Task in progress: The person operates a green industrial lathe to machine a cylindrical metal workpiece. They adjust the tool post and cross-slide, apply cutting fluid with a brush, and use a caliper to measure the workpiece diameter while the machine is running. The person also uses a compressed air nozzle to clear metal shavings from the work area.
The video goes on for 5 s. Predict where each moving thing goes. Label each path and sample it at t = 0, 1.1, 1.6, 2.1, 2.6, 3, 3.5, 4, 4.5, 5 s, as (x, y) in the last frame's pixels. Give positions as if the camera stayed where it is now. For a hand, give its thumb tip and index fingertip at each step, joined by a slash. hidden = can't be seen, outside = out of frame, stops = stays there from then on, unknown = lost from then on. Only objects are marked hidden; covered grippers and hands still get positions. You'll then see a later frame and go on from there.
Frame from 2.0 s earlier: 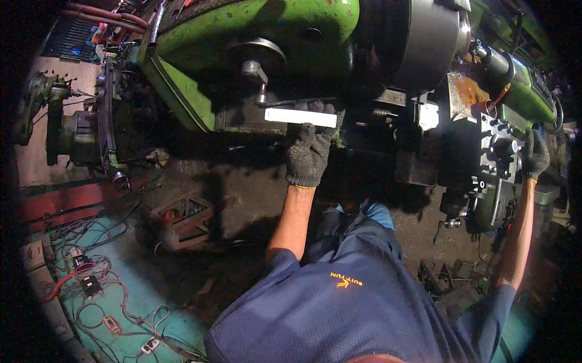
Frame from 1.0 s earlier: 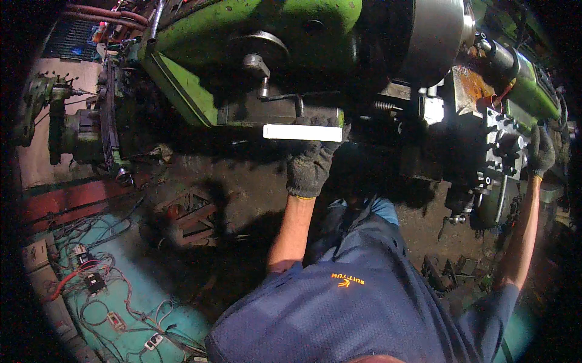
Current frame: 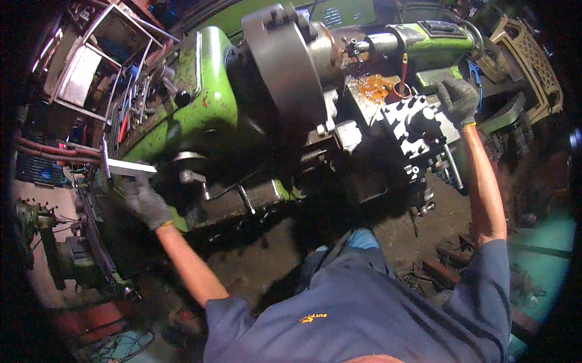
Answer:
left hand: (141, 172)/(137, 167) (225, 186)/(218, 179) (302, 206)/(293, 201) (297, 205)/(291, 201) (296, 206)/(292, 202) stops
right hand: (439, 86)/(443, 87) (434, 97)/(439, 98) (433, 96)/(441, 101) (451, 107)/(447, 101) (444, 115)/(444, 107) stops

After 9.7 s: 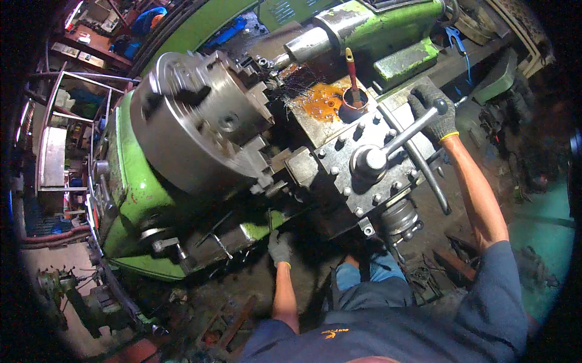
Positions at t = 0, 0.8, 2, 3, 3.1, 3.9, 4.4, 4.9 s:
thin bent metal control lever: (271, 225) (282, 225) (284, 232) stops
left hand: (282, 235)/(275, 229) (296, 242)/(291, 235) (138, 165)/(138, 164) (136, 165)/(131, 156) (136, 166)/(132, 158) stops

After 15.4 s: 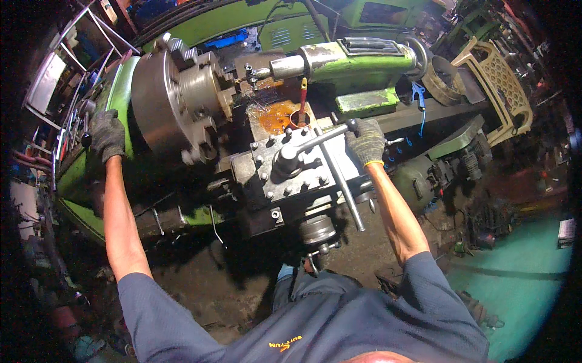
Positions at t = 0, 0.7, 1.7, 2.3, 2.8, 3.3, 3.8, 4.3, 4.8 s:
left hand: (113, 118)/(114, 112) (114, 117)/(113, 112) (113, 119)/(113, 112) (114, 117)/(113, 112) (113, 118)/(114, 112) (112, 117)/(112, 108) (112, 126)/(112, 113) (184, 155)/(182, 140) (360, 124)/(356, 106)

